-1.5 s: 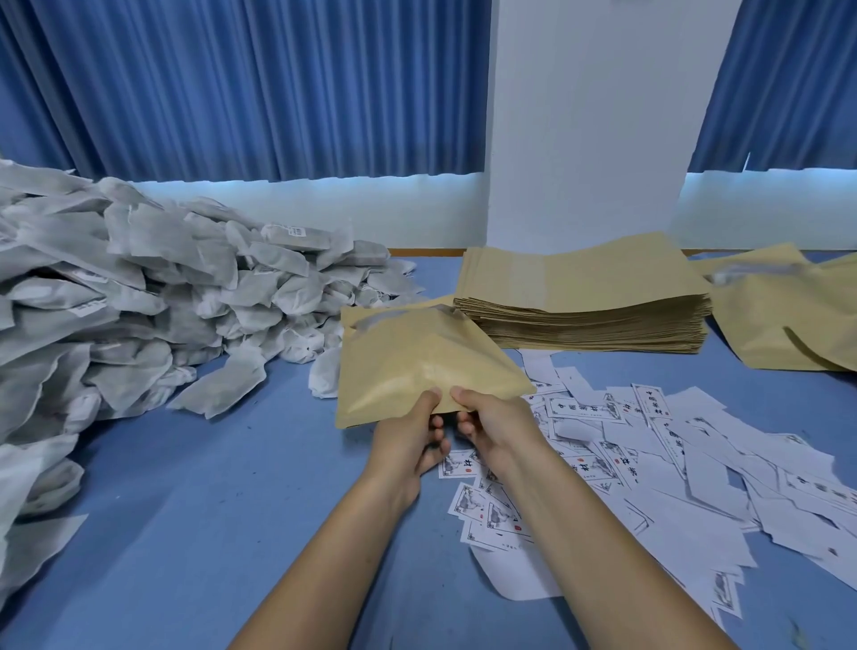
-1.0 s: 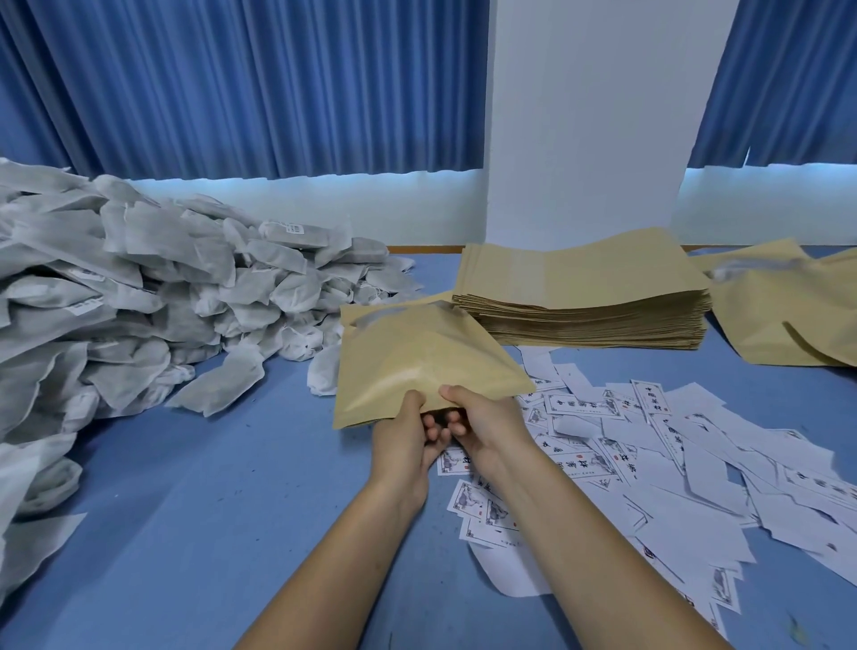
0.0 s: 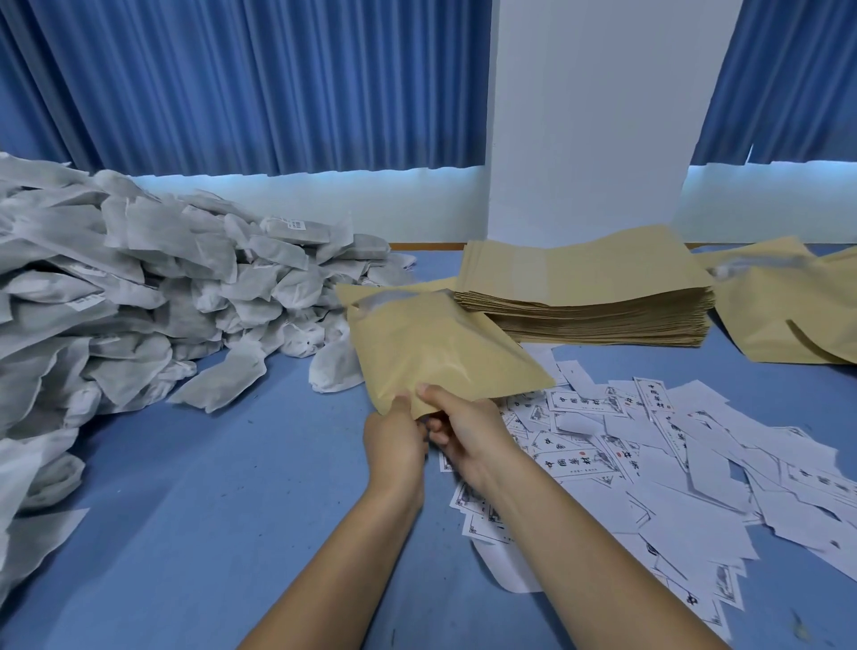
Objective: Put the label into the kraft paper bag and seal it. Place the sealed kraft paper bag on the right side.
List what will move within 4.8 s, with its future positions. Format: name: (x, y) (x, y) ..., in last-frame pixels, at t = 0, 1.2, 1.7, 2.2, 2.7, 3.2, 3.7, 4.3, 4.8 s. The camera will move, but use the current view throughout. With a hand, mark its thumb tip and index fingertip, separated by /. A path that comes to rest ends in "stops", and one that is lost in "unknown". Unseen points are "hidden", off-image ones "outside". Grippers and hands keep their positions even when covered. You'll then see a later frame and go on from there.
filled kraft paper bag: (435, 346) (420, 347) (419, 348) (414, 347) (420, 326) (562, 304) (681, 266) outside outside
new kraft paper bag: (584, 269) (584, 269) (584, 269) (584, 269) (584, 269) (584, 269) (584, 269) (584, 269) (561, 273)
left hand: (402, 392)/(417, 409) (374, 382)/(379, 392) (396, 373)/(393, 395) (415, 364)/(426, 358) (461, 364)/(458, 339) (668, 353)/(701, 335) outside outside (569, 300)/(570, 275)
right hand: (418, 395)/(425, 397) (486, 374)/(495, 374) (507, 366)/(503, 371) (460, 373)/(462, 357) (508, 376)/(506, 353) (705, 374)/(736, 359) outside outside (677, 349)/(676, 346)

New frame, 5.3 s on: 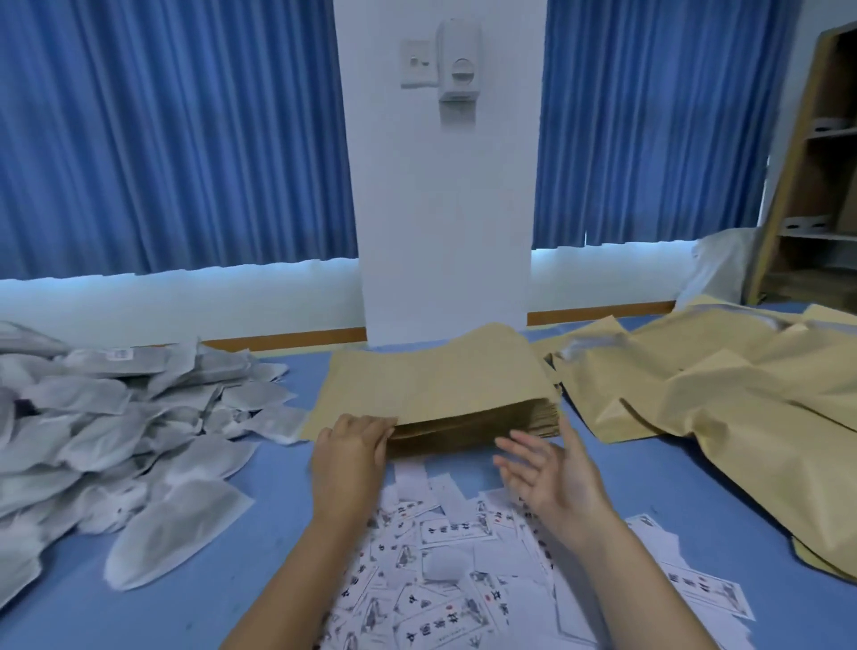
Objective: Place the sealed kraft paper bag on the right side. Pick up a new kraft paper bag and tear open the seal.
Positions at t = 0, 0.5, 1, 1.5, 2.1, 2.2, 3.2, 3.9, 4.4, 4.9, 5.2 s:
new kraft paper bag: (431, 382) (399, 445) (385, 455) (374, 441) (356, 434) (356, 435) (349, 438) (339, 443) (362, 434) (376, 426) (363, 411)
left hand: (386, 442)/(396, 431) (274, 467)/(290, 459) (249, 457)/(271, 432) (381, 538)/(381, 521) (377, 540)/(374, 510) (371, 536)/(372, 515) (369, 544)/(374, 519) (351, 530)/(367, 529) (359, 531)/(373, 467) (323, 533)/(356, 457) (296, 565)/(361, 474)
right hand: (552, 417)/(506, 437) (492, 436)/(485, 420) (441, 470)/(435, 468) (381, 528)/(376, 503) (373, 526)/(370, 495) (372, 528)/(369, 497) (373, 535)/(366, 501) (373, 516)/(363, 500) (383, 517)/(383, 540) (393, 518)/(370, 552) (397, 497)/(379, 500)

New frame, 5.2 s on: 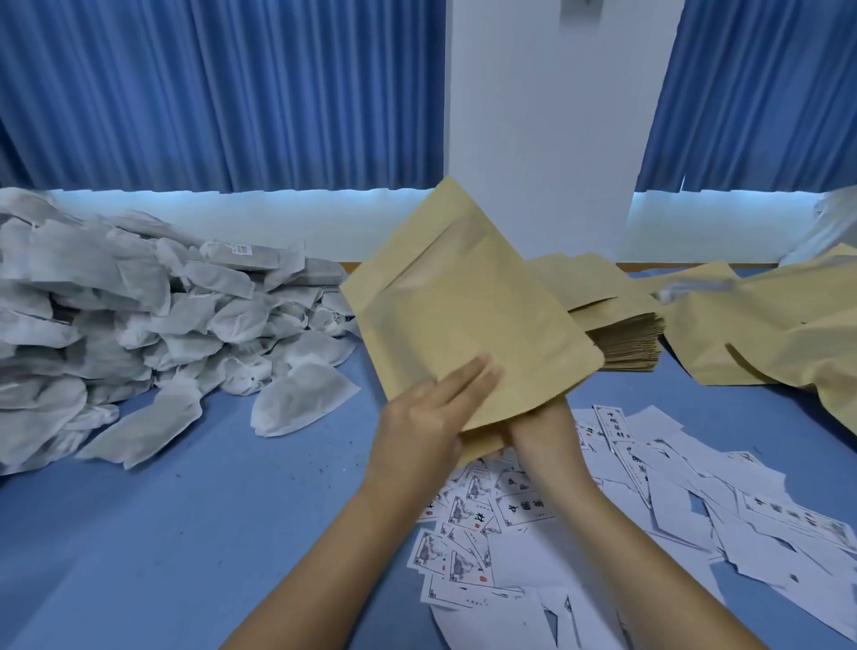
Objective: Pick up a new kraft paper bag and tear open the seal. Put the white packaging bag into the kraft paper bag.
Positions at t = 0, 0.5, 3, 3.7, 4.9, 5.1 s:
new kraft paper bag: (466, 319) (495, 303) (527, 297) (515, 308) (522, 329) (522, 332)
white sachet: (303, 397) (314, 388) (510, 302) (514, 311) (529, 338) (527, 342)
handful of white sachets: (319, 350) hidden hidden (355, 310) (427, 438) (431, 435)
left hand: (421, 432)/(484, 363) (333, 361)/(315, 327) (450, 272)/(470, 276) (336, 328)/(341, 320) (406, 448)/(428, 414) (428, 456)/(427, 408)
right hand: (505, 394)/(489, 394) (510, 350)/(499, 341) (494, 347)/(489, 327) (517, 342)/(506, 335) (524, 371)/(511, 366) (524, 374)/(509, 370)

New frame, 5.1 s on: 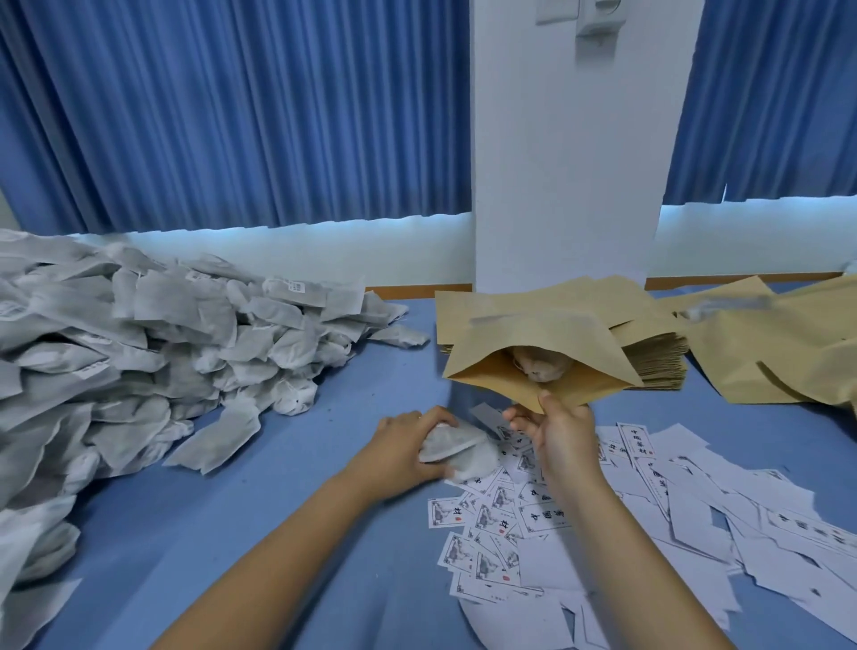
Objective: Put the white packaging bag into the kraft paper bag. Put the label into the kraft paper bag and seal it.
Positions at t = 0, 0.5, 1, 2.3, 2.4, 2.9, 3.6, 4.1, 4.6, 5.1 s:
new kraft paper bag: (538, 354) (542, 359) (486, 353) (395, 408) (395, 407) (406, 427) (413, 408) (417, 411) (423, 413) (385, 344)
handful of white sachets: (459, 449) (507, 452) (519, 346) (399, 415) (399, 414) hidden hidden hidden hidden hidden
printed paper label: hidden hidden hidden (499, 423) (491, 410) (466, 417) (433, 426) hidden hidden hidden
left hand: (456, 468)/(455, 424) (494, 438)/(518, 425) (491, 351)/(494, 344) (374, 413)/(386, 397) (372, 409)/(382, 394) (415, 411)/(423, 404) (401, 415)/(426, 380) (453, 461)/(486, 418) (458, 422)/(468, 408) (398, 400)/(389, 376)
right hand: (542, 392)/(527, 389) (537, 405)/(529, 406) (497, 406)/(477, 425) (492, 426)/(483, 426) (503, 402)/(496, 402) (441, 451)/(416, 437) (435, 447)/(447, 432) (491, 409)/(465, 420) (477, 405)/(468, 405) (504, 392)/(499, 394)

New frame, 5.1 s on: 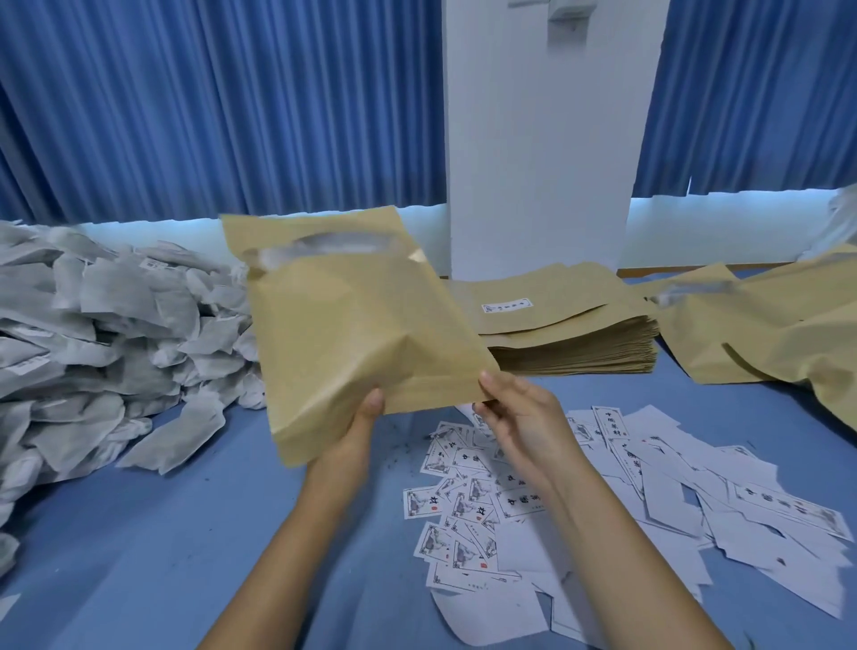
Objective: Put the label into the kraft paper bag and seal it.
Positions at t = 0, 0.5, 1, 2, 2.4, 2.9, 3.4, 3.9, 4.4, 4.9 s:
new kraft paper bag: (355, 328) (402, 373) (407, 376) (430, 373) (425, 376) (416, 376) (395, 387) (405, 388) (414, 387) (415, 387)
left hand: (369, 387)/(361, 362) (395, 421)/(401, 412) (407, 424)/(414, 419) (385, 422)/(386, 425) (406, 427)/(394, 418) (374, 416)/(374, 413) (396, 423)/(400, 419) (404, 428)/(407, 421) (415, 428)/(427, 427) (407, 430)/(418, 434)
right hand: (480, 376)/(475, 378) (455, 412)/(456, 414) (451, 417)/(457, 413) (465, 406)/(473, 407) (434, 421)/(446, 409) (478, 400)/(481, 404) (455, 424)/(461, 428) (432, 431)/(440, 422) (420, 437)/(429, 425) (418, 436)/(429, 425)

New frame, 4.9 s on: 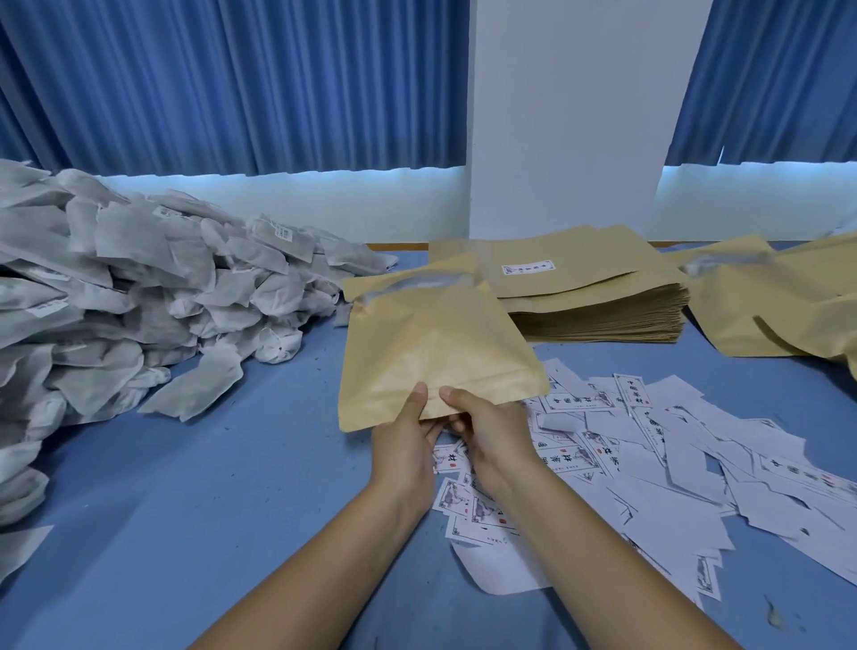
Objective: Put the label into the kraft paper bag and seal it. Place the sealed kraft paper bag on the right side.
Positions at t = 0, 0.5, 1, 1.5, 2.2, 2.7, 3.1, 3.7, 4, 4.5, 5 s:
new kraft paper bag: (437, 346) (445, 339) (460, 330) (598, 278) outside outside hidden hidden hidden hidden hidden
bunch of white sachets: hidden hidden hidden hidden (280, 290) (280, 290) (280, 290) (283, 286) (290, 317) (227, 371) (170, 429)
left hand: (427, 388)/(438, 393) (413, 376)/(421, 366) (403, 364)/(419, 362) (546, 251)/(568, 249) outside (755, 340)/(789, 347) (378, 308)/(371, 298) (265, 272)/(251, 281) (283, 282)/(289, 307) outside (121, 454)/(92, 434)
right hand: (438, 395)/(450, 384) (435, 391)/(448, 377) (447, 382)/(449, 380) (705, 321)/(689, 315) outside (730, 348)/(719, 332) (386, 331)/(380, 323) (312, 319)/(333, 277) (322, 347)/(318, 328) (276, 380)/(316, 317) (222, 428)/(231, 363)

